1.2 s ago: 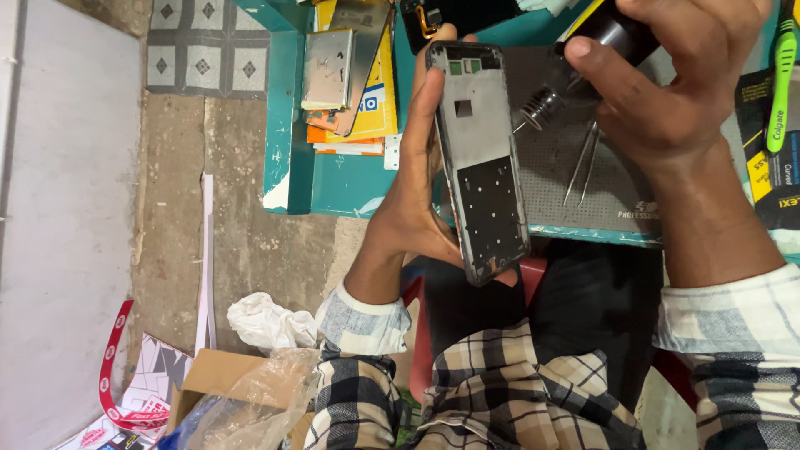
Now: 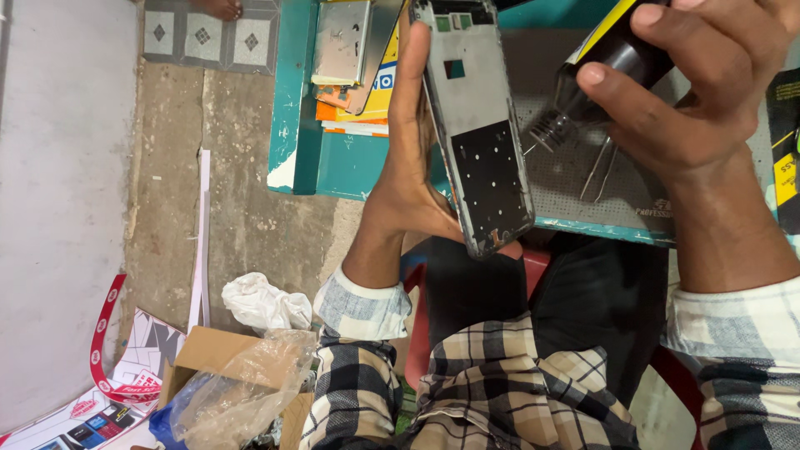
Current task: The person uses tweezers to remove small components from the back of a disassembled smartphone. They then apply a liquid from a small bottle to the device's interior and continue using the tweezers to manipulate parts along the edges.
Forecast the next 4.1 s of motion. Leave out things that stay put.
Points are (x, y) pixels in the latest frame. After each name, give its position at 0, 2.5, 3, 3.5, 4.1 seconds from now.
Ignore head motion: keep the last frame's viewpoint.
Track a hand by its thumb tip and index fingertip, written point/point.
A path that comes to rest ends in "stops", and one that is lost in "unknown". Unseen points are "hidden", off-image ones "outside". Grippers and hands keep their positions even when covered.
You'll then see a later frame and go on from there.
disassembled smartphone body: (475, 125) (524, 122) (526, 131) stops
metal tweezers: (601, 160) (601, 160) (635, 134) (646, 36) (644, 30)
left hand: (498, 253)/(421, 37) (540, 214)/(518, 39) (526, 213)/(521, 56) (523, 223)/(526, 50) (532, 232)/(537, 38)
right hand: (588, 77)/(582, 97) (691, 6)/(695, 39) (577, 149)/(621, 160) (606, 32)/(598, 29) (546, 62)/(578, 40)

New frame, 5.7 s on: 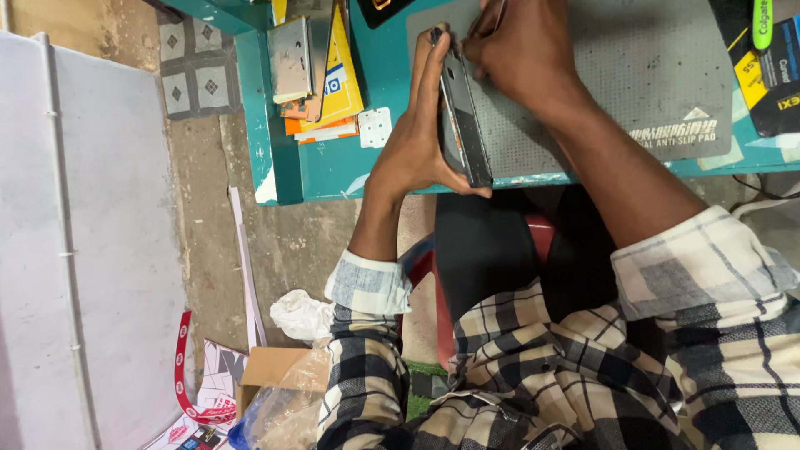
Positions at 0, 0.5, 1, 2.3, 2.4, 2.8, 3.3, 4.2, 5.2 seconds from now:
metal tweezers: (492, 18) (501, 37) (508, 42) (509, 28) (509, 29) (507, 35) (517, 50) (522, 65) (553, 102)
right hand: (468, 41)/(483, 28) (469, 59)/(491, 35) (473, 60)/(495, 43) (478, 44)/(496, 26) (478, 46)/(496, 30) (474, 52)/(490, 44) (483, 66)/(504, 48) (490, 86)/(516, 63) (502, 139)/(531, 116)

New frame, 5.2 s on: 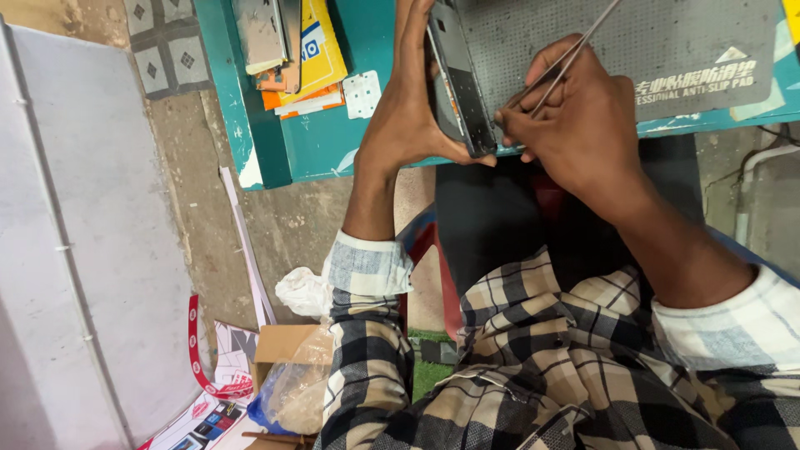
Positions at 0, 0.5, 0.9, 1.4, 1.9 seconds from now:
disassembled smartphone body: (460, 72) (451, 58) (450, 60) (456, 61) (457, 58)
metal tweezers: (562, 60) (542, 50) (548, 57) (545, 61) (547, 65)
left hand: (494, 166)/(421, 3) (482, 144)/outside (481, 143)/outside (483, 139)/(425, 1) (484, 137)/outside
right hand: (504, 106)/(536, 78) (494, 87)/(522, 59) (500, 84)/(531, 57) (497, 84)/(530, 65) (497, 90)/(528, 67)

